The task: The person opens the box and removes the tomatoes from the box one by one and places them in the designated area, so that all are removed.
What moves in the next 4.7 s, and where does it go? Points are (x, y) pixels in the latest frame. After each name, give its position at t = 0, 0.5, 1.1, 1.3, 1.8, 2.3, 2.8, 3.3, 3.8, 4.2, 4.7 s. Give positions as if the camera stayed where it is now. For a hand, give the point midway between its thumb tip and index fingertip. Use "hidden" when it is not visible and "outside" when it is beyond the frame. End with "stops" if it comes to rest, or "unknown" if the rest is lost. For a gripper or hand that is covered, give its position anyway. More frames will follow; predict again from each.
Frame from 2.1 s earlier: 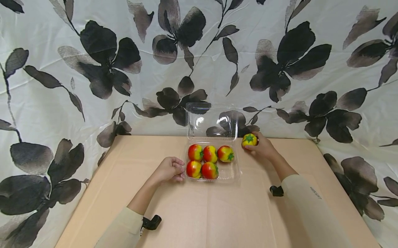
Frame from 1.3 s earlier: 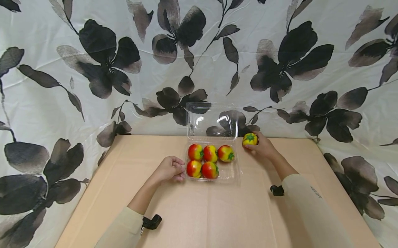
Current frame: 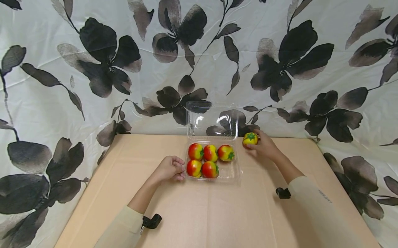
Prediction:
right hand: (251, 138) (252, 137) (248, 141) (246, 143) (237, 150) (229, 153) (223, 152) (222, 154) (221, 154) stops

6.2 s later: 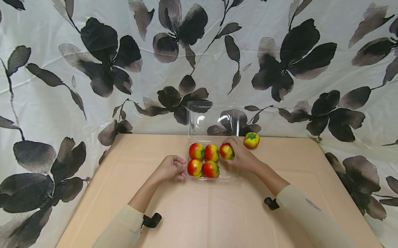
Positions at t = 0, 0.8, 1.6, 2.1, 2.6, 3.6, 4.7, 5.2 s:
red and yellow tomato: (227, 152) (240, 149) (258, 146) (270, 140) (275, 137) (274, 137) (270, 140) (269, 140)
right hand: (223, 153) (236, 150) (255, 146) (267, 140) (275, 136) (275, 135) (270, 138) (271, 139)

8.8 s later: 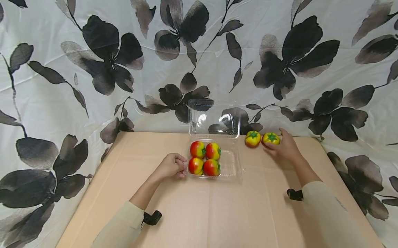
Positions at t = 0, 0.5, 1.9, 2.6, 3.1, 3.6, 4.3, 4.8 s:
right hand: (274, 135) (270, 134) (230, 159) (216, 165) (211, 167) (209, 168) stops

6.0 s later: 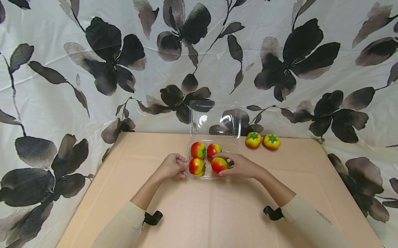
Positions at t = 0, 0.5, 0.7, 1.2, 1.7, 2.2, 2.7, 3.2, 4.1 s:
red and yellow tomato: (220, 165) (227, 163) (230, 161) (243, 157) (257, 154) (274, 147) (284, 144) (291, 140) (293, 139)
right hand: (215, 166) (221, 165) (225, 163) (238, 158) (254, 154) (271, 146) (282, 143) (288, 139) (292, 138)

